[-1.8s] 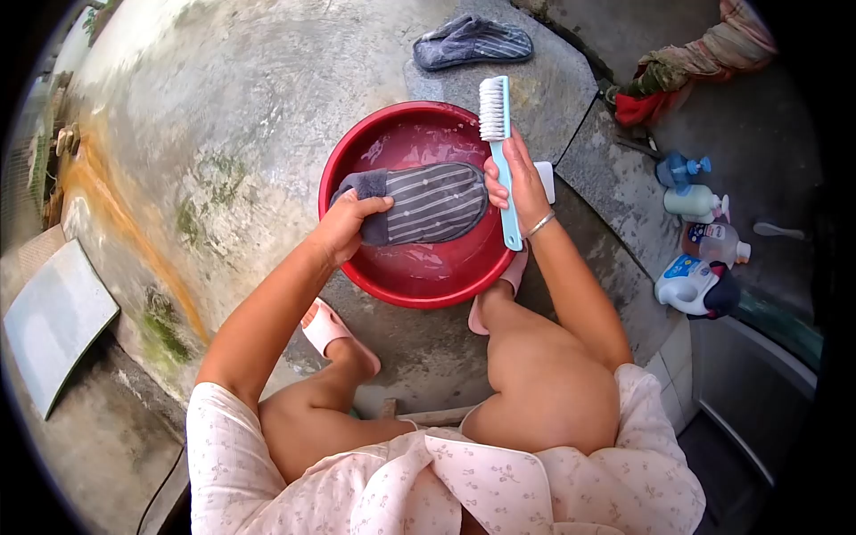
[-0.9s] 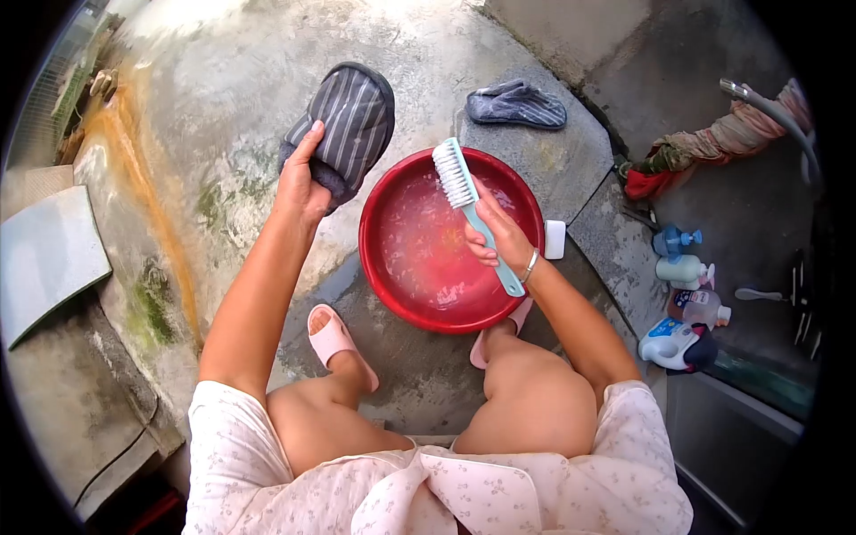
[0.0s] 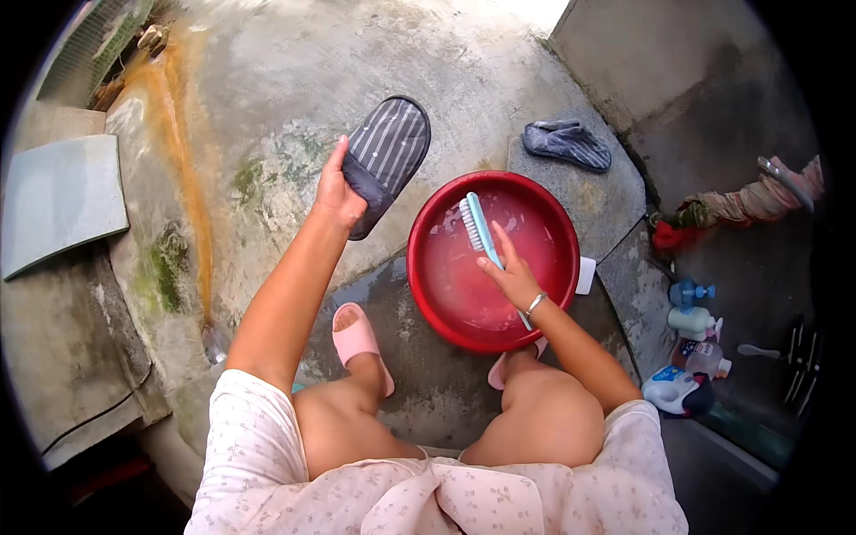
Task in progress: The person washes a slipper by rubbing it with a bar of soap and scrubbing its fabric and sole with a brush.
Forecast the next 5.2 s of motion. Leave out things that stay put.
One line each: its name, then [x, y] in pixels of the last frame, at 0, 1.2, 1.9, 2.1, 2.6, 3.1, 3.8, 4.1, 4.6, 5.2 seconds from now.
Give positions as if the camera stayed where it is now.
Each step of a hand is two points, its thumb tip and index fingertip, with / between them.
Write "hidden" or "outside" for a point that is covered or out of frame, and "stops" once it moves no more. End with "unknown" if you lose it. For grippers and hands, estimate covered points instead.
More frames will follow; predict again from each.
grey striped slipper: [385, 158] [426, 169] [375, 273] [329, 278] [285, 236] [281, 144] [356, 148] [406, 142] [338, 178] [365, 212]
white soap bar: [586, 276] [619, 275] [506, 216] [381, 156] [290, 127] [194, 247] [168, 220] [248, 117] [381, 60] [445, 55]
left hand: [342, 136]/[372, 137] [394, 134]/[420, 143] [276, 210]/[396, 193] [238, 228]/[334, 205] [224, 193]/[292, 158] [185, 181]/[272, 148] [223, 159]/[287, 102] [244, 157]/[328, 115] [252, 150]/[336, 124] [276, 166]/[357, 130]
right hand: [483, 258]/[493, 225] [621, 271]/[618, 258] [462, 267]/[470, 92] [371, 180]/[401, 57] [293, 147]/[288, 98] [221, 275]/[179, 244] [190, 221]/[176, 170] [236, 152]/[229, 114] [355, 54]/outside [411, 60]/outside

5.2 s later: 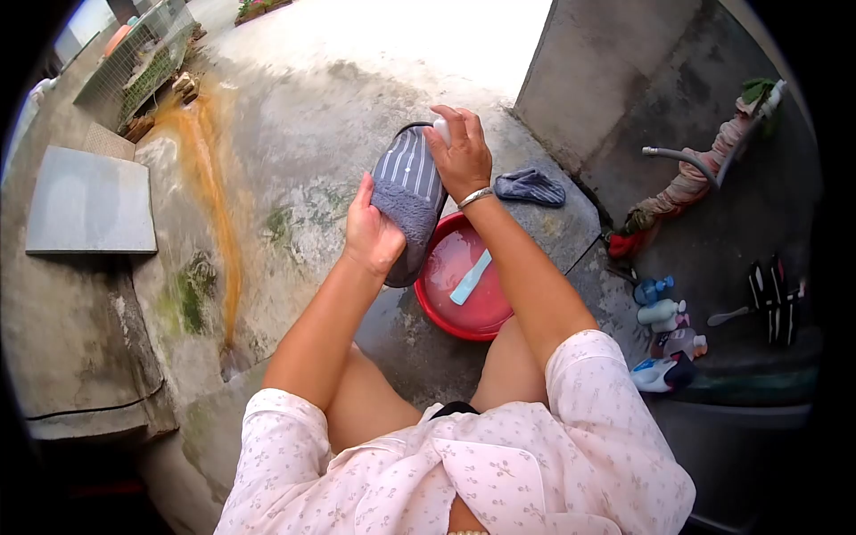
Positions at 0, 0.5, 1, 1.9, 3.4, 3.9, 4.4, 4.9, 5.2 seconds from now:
grey striped slipper: [408, 194] [396, 197] [394, 189] [432, 174] [349, 177] [350, 203] [391, 191] [385, 198] [368, 194]
white soap bar: [440, 131] [408, 158] [461, 139] [387, 176] [444, 124] [364, 160] [458, 119] [431, 139] [423, 145]
left hand: [370, 172]/[406, 160] [412, 200]/[413, 182] [353, 164]/[385, 165] [364, 167]/[403, 155] [373, 178]/[369, 170] [412, 199]/[413, 183] [387, 189]/[401, 185] [371, 172]/[401, 168] [355, 175]/[360, 178]
right hand: [427, 133]/[438, 108] [395, 166]/[391, 138] [444, 152]/[445, 120] [364, 182]/[374, 156] [429, 116]/[436, 107] [346, 179]/[344, 155] [441, 115]/[456, 92] [417, 148]/[416, 127] [403, 144]/[407, 118]

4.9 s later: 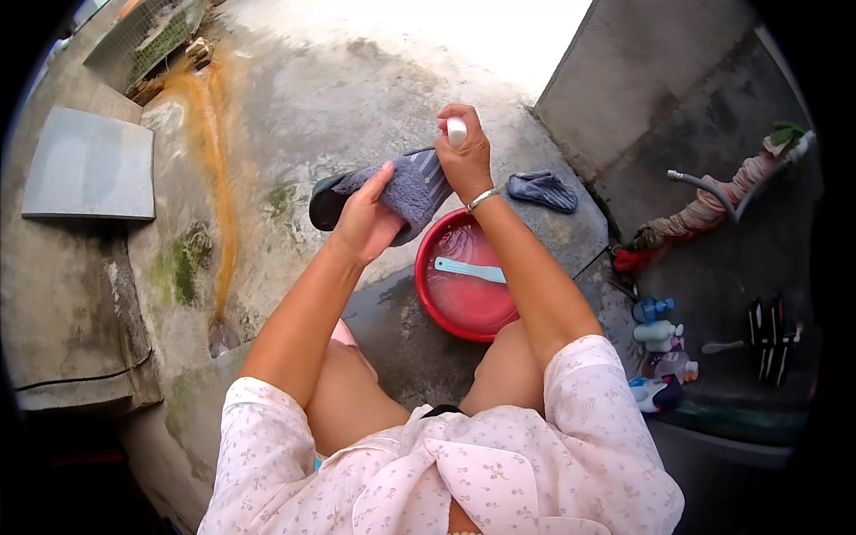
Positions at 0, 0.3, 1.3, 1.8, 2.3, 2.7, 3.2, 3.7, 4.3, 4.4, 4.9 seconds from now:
grey striped slipper: [401, 190] [382, 183] [332, 251] [358, 224] [372, 285] [338, 231] [365, 227] [392, 230] [368, 245] [363, 249] [409, 219]
white soap bar: [456, 131] [448, 138] [428, 211] [322, 284] [366, 137] [355, 271] [441, 286] [490, 241] [425, 206] [411, 227] [345, 200]
left hand: [388, 160]/[421, 159] [370, 160]/[375, 164] [321, 202]/[325, 182] [314, 206]/[335, 213] [341, 207]/[373, 212] [302, 191]/[330, 189] [291, 187]/[311, 182] [410, 247]/[410, 222] [388, 211]/[394, 210] [372, 210]/[379, 211] [344, 196]/[372, 189]
right hand: [440, 139]/[442, 116] [428, 135]/[435, 107] [410, 199]/[416, 169] [304, 278]/[297, 257] [340, 141]/[343, 113] [333, 275]/[335, 249] [415, 280]/[432, 261] [469, 222]/[482, 208] [405, 205]/[407, 184] [392, 228]/[392, 206] [332, 207]/[330, 178]

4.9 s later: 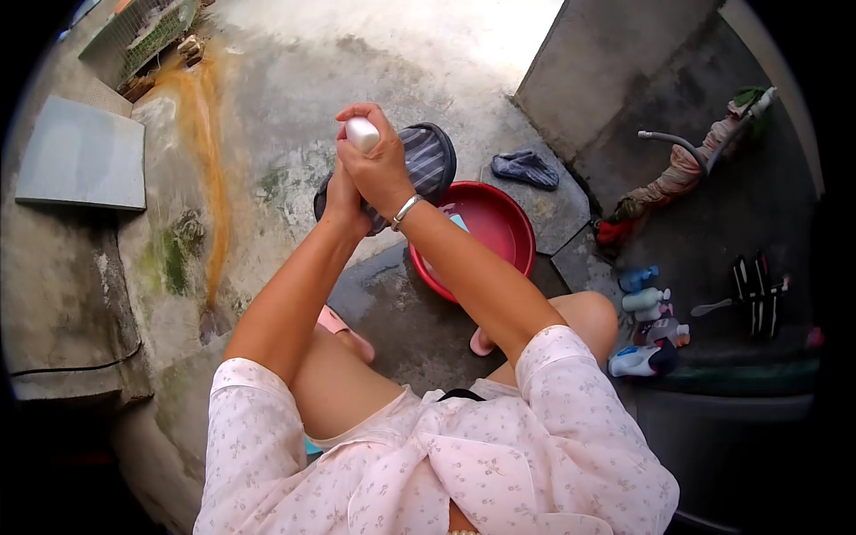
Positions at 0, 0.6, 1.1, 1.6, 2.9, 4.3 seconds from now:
grey striped slipper: [412, 163] [371, 191] [368, 156] [375, 140] [385, 161] [424, 140]
white soap bar: [361, 134] [384, 137] [399, 167] [405, 170] [447, 147] hidden
left hand: [355, 140]/[378, 138] [352, 146]/[371, 149] [339, 142]/[365, 144] [327, 131]/[364, 117] [358, 138]/[394, 128] [409, 152]/[419, 150]
right hand: [349, 141]/[349, 114] [379, 142]/[370, 121] [388, 169]/[384, 147] [380, 185]/[401, 145] [432, 141]/[427, 108] [408, 147]/[405, 139]

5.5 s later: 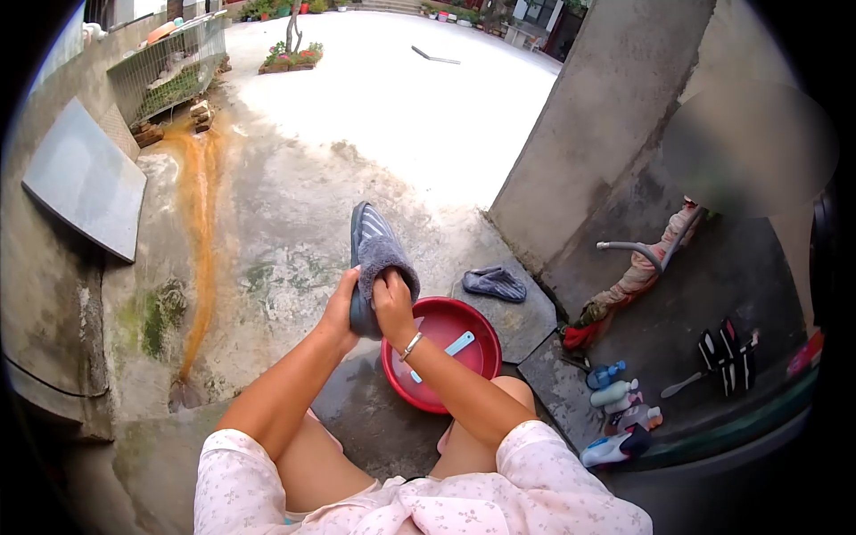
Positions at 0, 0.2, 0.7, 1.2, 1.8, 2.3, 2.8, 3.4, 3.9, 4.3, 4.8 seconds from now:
grey striped slipper: [376, 257] [408, 274] [370, 242] [373, 249] [375, 251] [389, 259] [379, 251] [388, 261] [428, 305] [411, 274] [379, 278]
white soap bar: hidden hidden hidden [362, 277] [362, 278] [373, 287] [383, 295] [421, 274] [449, 226] [453, 242] [415, 270]
left hand: [357, 269]/[380, 270] [398, 299]/[391, 272] [354, 259]/[363, 257] [340, 256]/[369, 256] [339, 257]/[369, 260] [373, 268]/[385, 269] [373, 266]/[377, 253] [396, 295]/[376, 253] [425, 332]/[428, 298] [389, 277]/[413, 274] [365, 270]/[403, 265]
right hand: [377, 275]/[370, 272] [382, 272]/[378, 259] [367, 278]/[366, 260] [363, 282]/[366, 265] [365, 283]/[369, 259] [376, 264]/[379, 255] [368, 296]/[394, 260] [398, 277]/[408, 253] [432, 222]/[448, 210] [437, 239]/[446, 228] [400, 267]/[413, 252]

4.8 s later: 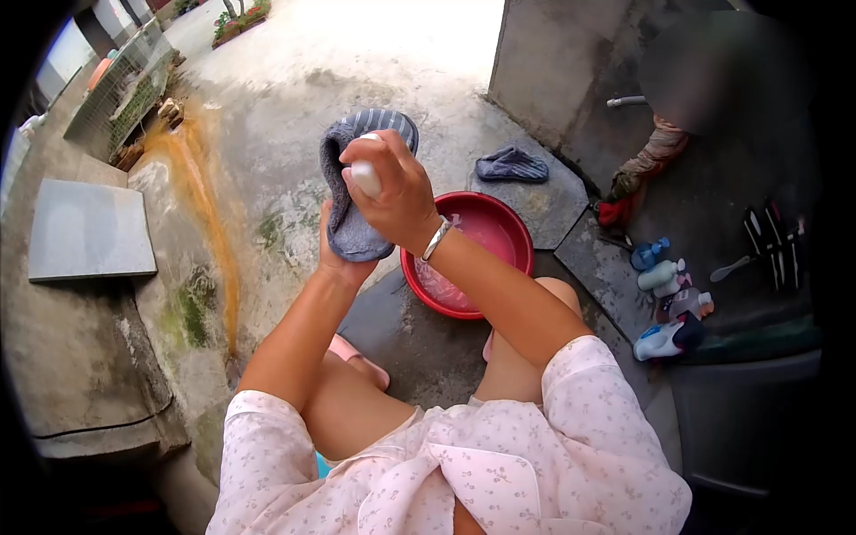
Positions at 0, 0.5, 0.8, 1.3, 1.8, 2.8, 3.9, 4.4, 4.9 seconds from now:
grey striped slipper: [350, 194] [345, 206] [318, 219] [306, 235] [320, 240] [319, 203] [323, 214] [328, 219] [337, 227]
white soap bar: [364, 174] [397, 143] [352, 158] [286, 204] [299, 149] [373, 208] [354, 248] [361, 259] [374, 278]
left hand: [332, 190]/[374, 171] [323, 199]/[375, 196] [288, 220]/[345, 206] [280, 252]/[309, 232] [304, 264]/[330, 236] [316, 237]/[303, 202] [301, 233]/[316, 236] [326, 251]/[323, 225] [307, 232]/[314, 226]
right hand: [349, 177]/[350, 155] [381, 148]/[381, 123] [348, 165]/[339, 141] [285, 215]/[262, 190] [288, 159]/[297, 122] [368, 184]/[370, 178] [344, 206]/[344, 192] [346, 223]/[350, 196] [348, 258]/[356, 229]

